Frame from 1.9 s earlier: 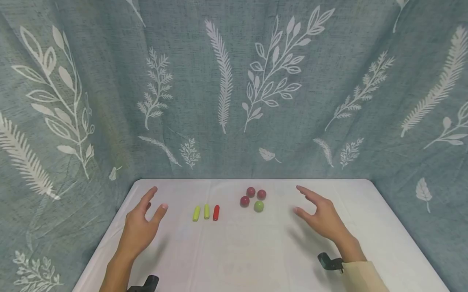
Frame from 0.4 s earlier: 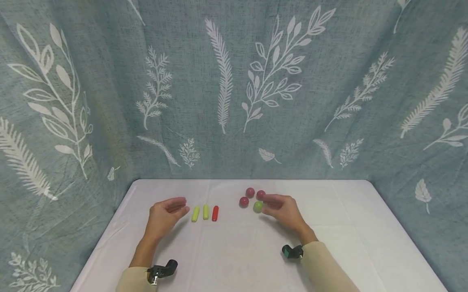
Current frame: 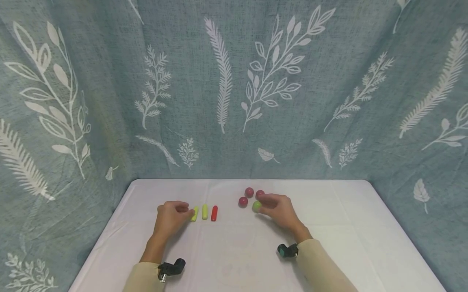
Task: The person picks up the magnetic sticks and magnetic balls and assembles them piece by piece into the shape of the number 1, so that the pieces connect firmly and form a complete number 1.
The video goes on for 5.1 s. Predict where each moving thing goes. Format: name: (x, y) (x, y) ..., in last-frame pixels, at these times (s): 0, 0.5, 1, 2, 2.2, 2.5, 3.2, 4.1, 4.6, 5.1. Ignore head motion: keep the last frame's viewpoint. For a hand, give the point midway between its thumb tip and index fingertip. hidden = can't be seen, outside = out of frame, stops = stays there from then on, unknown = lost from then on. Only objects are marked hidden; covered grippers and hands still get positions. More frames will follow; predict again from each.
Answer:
green magnetic ball: (257, 207) (258, 206) (258, 204) (259, 217) (258, 220) (256, 222) stops
yellow-green magnetic stick: (195, 214) (195, 213) (192, 219) (250, 246) (254, 244) (257, 245) (257, 246) (257, 238) stops
left hand: (183, 208) (186, 211) (183, 215) (241, 241) (245, 239) (248, 241) (246, 240) (247, 233) stops
right hand: (248, 201) (249, 202) (248, 202) (248, 214) (248, 216) (246, 218) stops

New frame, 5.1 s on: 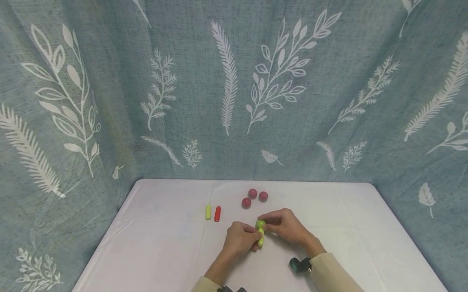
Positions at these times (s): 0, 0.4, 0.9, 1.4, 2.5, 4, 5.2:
red magnetic ball: (246, 203) (246, 203) (246, 203) (246, 203) (246, 203) (251, 215) (266, 248)
left hand: (250, 233) (251, 232) (250, 232) (254, 233) (231, 200) (243, 212) (259, 244)
right hand: (250, 221) (251, 220) (255, 217) stops

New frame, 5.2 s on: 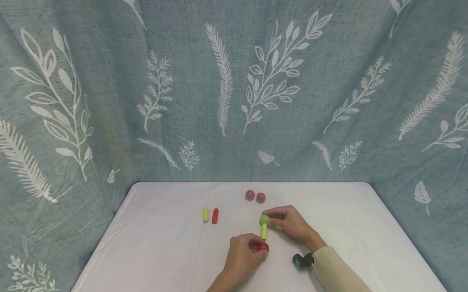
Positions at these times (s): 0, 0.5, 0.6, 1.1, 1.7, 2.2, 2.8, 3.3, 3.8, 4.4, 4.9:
yellow-green magnetic stick: (205, 215) (205, 215) (205, 215) (205, 215) (205, 215) (205, 215) (205, 215) (206, 215) (204, 217) (214, 217) (237, 242)
left hand: (256, 245) (256, 241) (256, 241) (257, 241) (257, 242) (232, 223) (192, 206) (196, 211) (195, 210) (206, 213) (229, 234)

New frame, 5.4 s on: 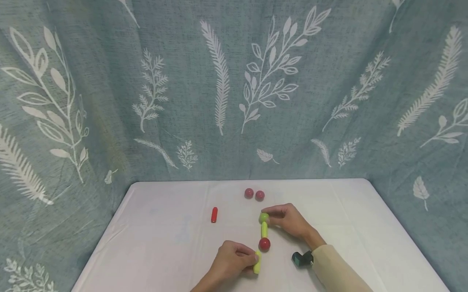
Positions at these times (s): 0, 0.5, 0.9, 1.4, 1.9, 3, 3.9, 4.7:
yellow-green magnetic stick: (257, 262) (265, 261) (265, 260) (265, 260) (264, 260) (264, 261) (268, 255) (267, 254)
left hand: (247, 254) (254, 253) (253, 251) (253, 252) (253, 252) (250, 254) (234, 229) (234, 190)

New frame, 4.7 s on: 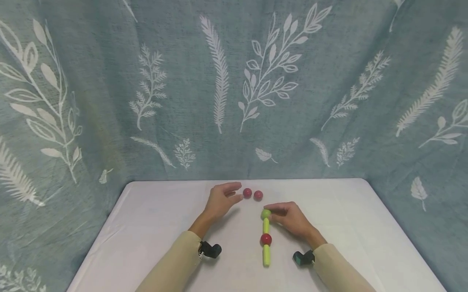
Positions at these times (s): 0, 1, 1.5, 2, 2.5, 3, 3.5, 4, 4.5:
red magnetic ball: (247, 193) (248, 194) (247, 207) (253, 243) (264, 275) (265, 270) (264, 270) (263, 268) (261, 266)
left hand: (233, 189) (240, 191) (239, 204) (246, 240) (259, 269) (259, 264) (257, 263) stops

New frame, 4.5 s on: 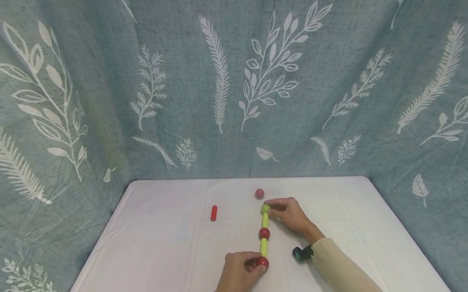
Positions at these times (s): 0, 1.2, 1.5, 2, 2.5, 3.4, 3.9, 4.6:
red magnetic stick: (214, 213) (214, 213) (214, 213) (218, 214) (241, 242) (262, 280) stops
left hand: (256, 259) (203, 206) (204, 210) (209, 214) (232, 239) (250, 275) stops

